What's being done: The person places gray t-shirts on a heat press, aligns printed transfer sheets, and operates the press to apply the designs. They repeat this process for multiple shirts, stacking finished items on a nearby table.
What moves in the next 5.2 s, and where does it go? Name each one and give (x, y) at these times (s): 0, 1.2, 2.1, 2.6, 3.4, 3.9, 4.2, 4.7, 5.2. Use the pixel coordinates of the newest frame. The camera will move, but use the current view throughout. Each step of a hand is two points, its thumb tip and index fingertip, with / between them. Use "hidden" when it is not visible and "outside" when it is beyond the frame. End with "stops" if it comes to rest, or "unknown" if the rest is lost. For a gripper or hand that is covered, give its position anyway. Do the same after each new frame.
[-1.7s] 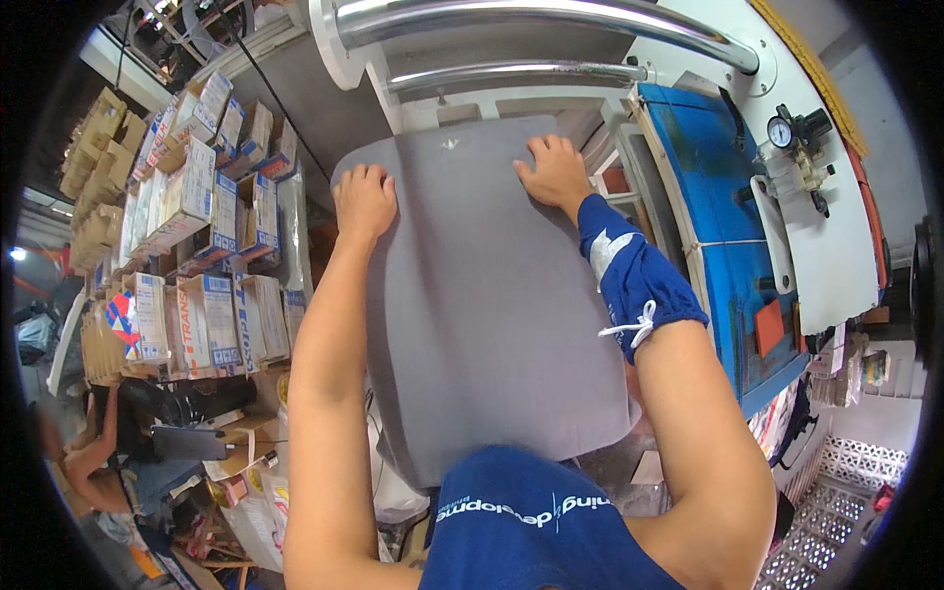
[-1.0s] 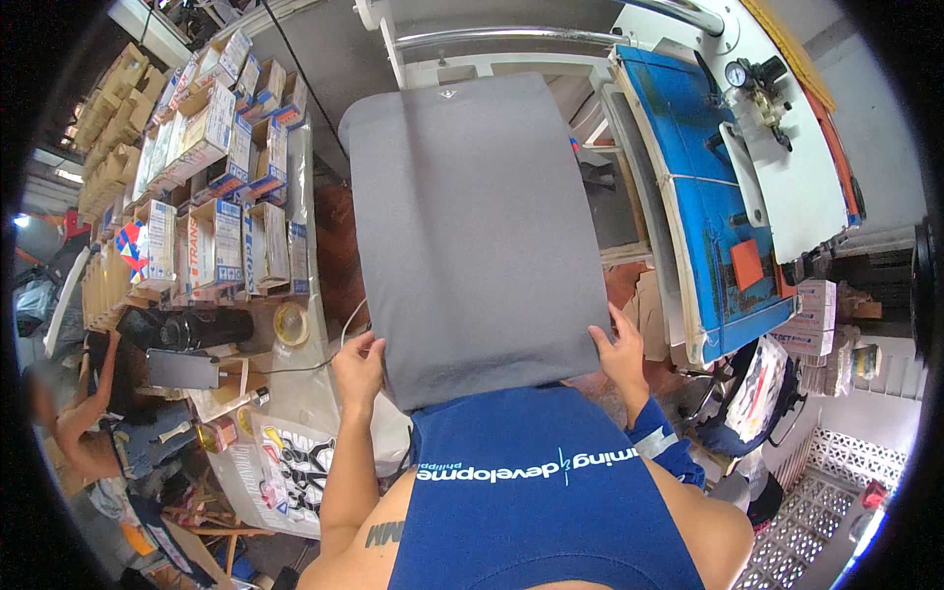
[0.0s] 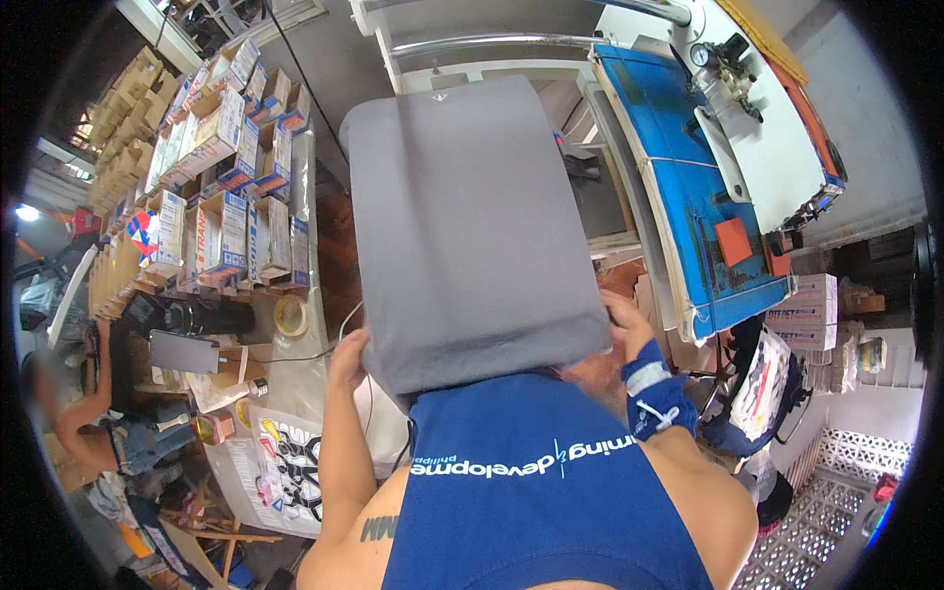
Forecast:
gray t-shirt: (472, 239) (471, 221) (467, 209) (465, 215) (467, 215) (461, 221) (459, 222) (464, 220) (465, 245)
left hand: (361, 324)/(376, 325) (383, 183)/(380, 175) (413, 121)/(407, 120) (352, 155)/(372, 158) (328, 162)/(335, 164) (323, 164)/(314, 164) (326, 159)/(322, 152) (363, 264)/(383, 269) (346, 359)/(351, 354)
right hand: (592, 286)/(576, 289) (533, 98)/(544, 102) (471, 112)/(477, 107) (542, 121)/(527, 131) (567, 121)/(545, 130) (578, 123)/(579, 133) (588, 122)/(589, 130) (580, 251)/(567, 258) (634, 300)/(622, 299)

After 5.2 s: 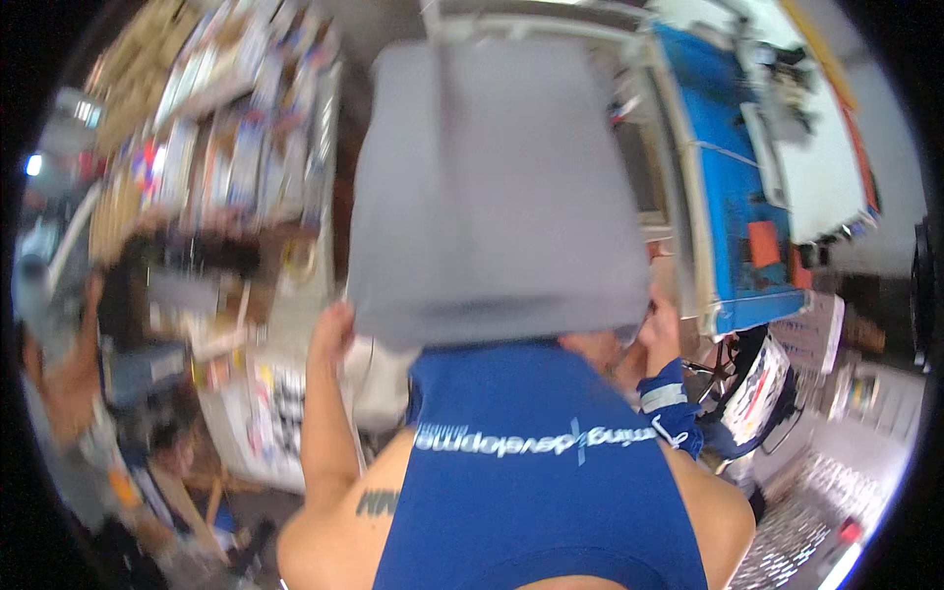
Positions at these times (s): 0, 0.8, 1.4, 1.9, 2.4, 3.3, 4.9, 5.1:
gray t-shirt: (494, 199) (506, 206) (497, 193) (487, 192) (490, 198) (493, 175) stops
cheerleader print transfer sheet: (280, 413) (280, 413) (280, 413) (280, 413) (300, 424) (271, 448) (493, 158) (490, 156)
left hand: (353, 306)/(358, 301) (350, 302)/(360, 298) (375, 272)/(375, 267) (374, 289)/(363, 275) (358, 415)/(351, 412) (259, 455)/(247, 449) (410, 84)/(419, 70) (406, 80)/(413, 68)
right hand: (654, 282)/(642, 279) (638, 281)/(627, 278) (624, 252)/(625, 258) (523, 171)/(544, 146) (468, 64)/(487, 55) (411, 289)/(411, 285) (564, 218)/(580, 187) (559, 219)/(576, 186)

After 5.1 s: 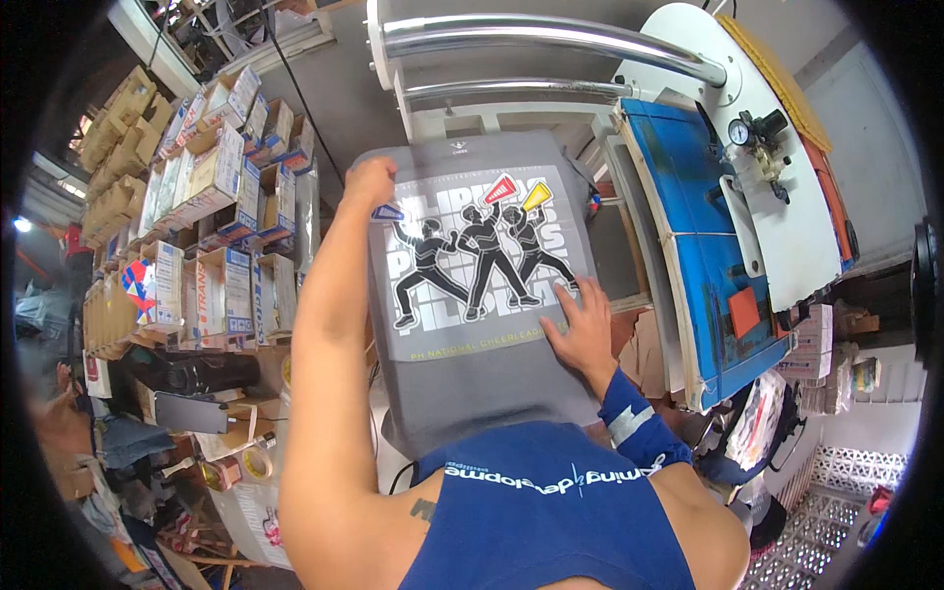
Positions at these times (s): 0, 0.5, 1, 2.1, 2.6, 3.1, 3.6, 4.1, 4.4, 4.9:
cheerleader print transfer sheet: (475, 263) (480, 252) (481, 246) stops
left hand: (384, 183)/(390, 168) (405, 348)/(401, 332) (410, 341)/(405, 324) (407, 340)/(403, 321) (409, 339)/(405, 322) (408, 339)/(404, 321) (355, 254)/(362, 253) (329, 214)/(347, 217) (305, 217)/(316, 213) (296, 217)/(309, 208)
right hand: (547, 320)/(560, 286) (562, 316)/(575, 292) (563, 308)/(576, 284) (561, 307)/(575, 283) (564, 306)/(578, 281) (563, 306)/(577, 283) (592, 218)/(581, 234) (629, 187)/(615, 175) (616, 189)/(613, 182) (620, 184)/(619, 179)

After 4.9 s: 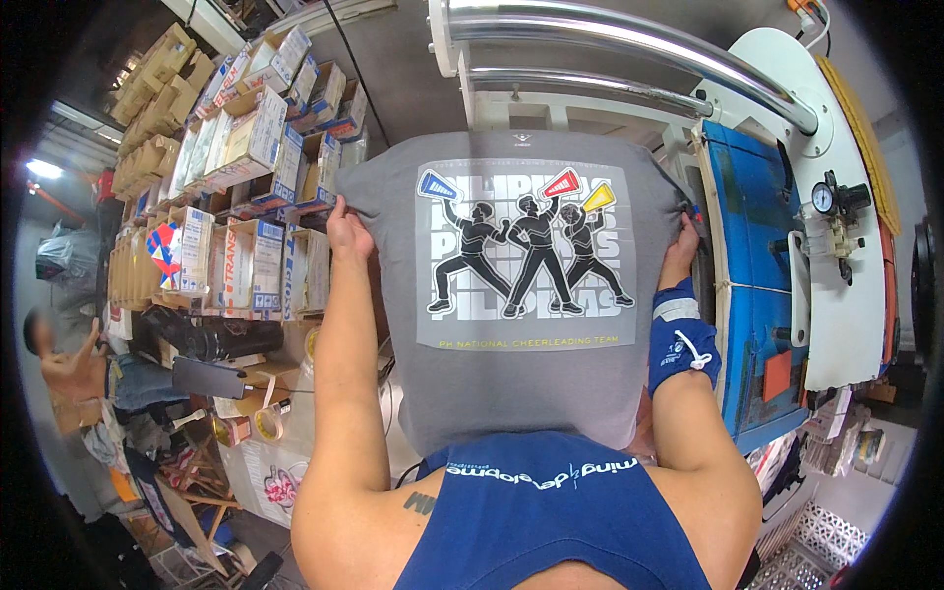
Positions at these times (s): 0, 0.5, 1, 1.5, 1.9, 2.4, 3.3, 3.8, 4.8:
gray t-shirt: (524, 288) (523, 285) (520, 291) (520, 291) (520, 291) (523, 295) (530, 301) (524, 301) (473, 370)
left hand: (338, 193)/(353, 184) (333, 193)/(343, 184) (433, 328)/(430, 310) (438, 323)/(432, 311) (440, 321)/(433, 306) (413, 295)/(427, 302) (359, 299)/(352, 285) (354, 298)/(349, 286) (435, 356)/(425, 335)
right hand: (682, 208)/(681, 202) (678, 208)/(673, 200) (614, 321)/(625, 305) (604, 324)/(618, 308) (618, 316)/(627, 305) (645, 329)/(629, 319) (672, 308)/(669, 299) (676, 307)/(671, 300) (805, 379)/(816, 376)

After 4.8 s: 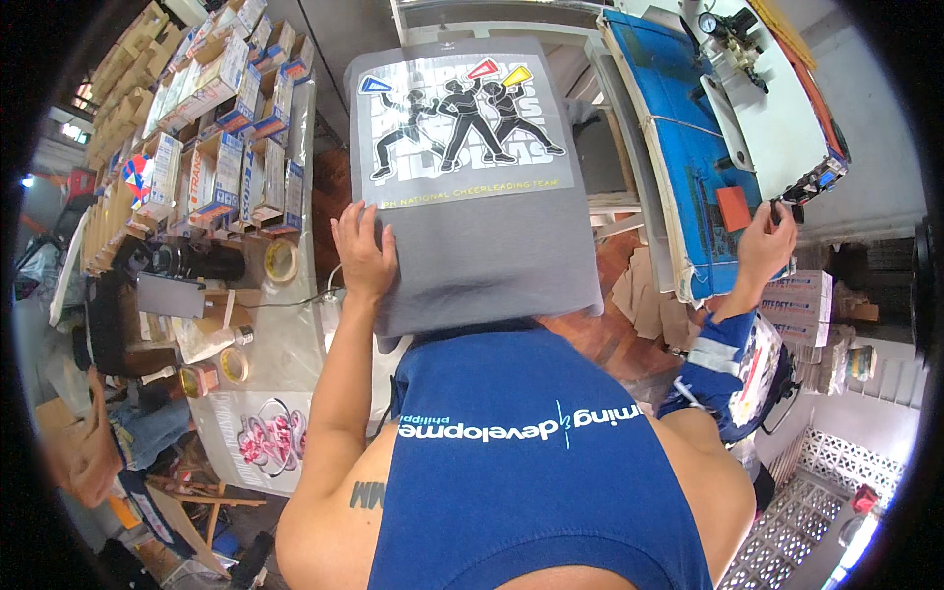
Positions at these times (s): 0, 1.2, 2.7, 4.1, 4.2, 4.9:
blue and white heat press head: (708, 140) (538, 145) (472, 179) stops
translucent transfer backing film: hidden hidden outside outside outside (353, 572)
left hand: (383, 229)/(371, 206) (402, 375)/(406, 375) (537, 569)/(543, 578) (578, 550)/(576, 563) stops
right hand: (763, 200)/(775, 199) (547, 202)/(660, 134) (500, 520)/(491, 517) (563, 571)/(563, 569) (555, 574)/(554, 574) (302, 562)/(303, 563)

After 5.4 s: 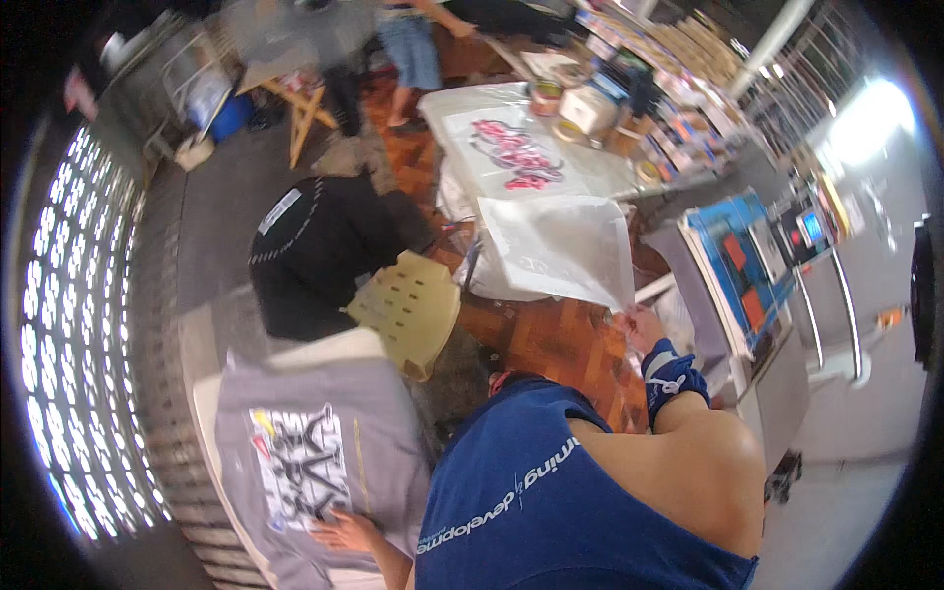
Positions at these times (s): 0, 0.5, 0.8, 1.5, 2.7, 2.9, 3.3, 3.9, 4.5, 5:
gray printed t-shirt: (325, 472) (329, 446) (326, 455) (386, 339) (651, 440) (717, 449) (714, 422) (743, 451) (802, 407) (771, 392)
left hand: (330, 507)/(308, 520) (352, 488)/(328, 497) (357, 494)/(332, 500) (452, 447)/(453, 436) (556, 405)/(560, 398) (623, 431)/(619, 427) (673, 392)/(672, 381) (736, 389)/(745, 385) (820, 289)/(818, 282) (793, 308)/(792, 300)
right hand: (624, 311)/(621, 305) (607, 327)/(607, 325) (568, 292)/(575, 299) (421, 226)/(408, 264) (730, 468)/(724, 455) (773, 462)/(766, 446) (741, 478)/(745, 466) (747, 522)/(748, 515) (846, 423)/(844, 424) (815, 389)/(816, 393)

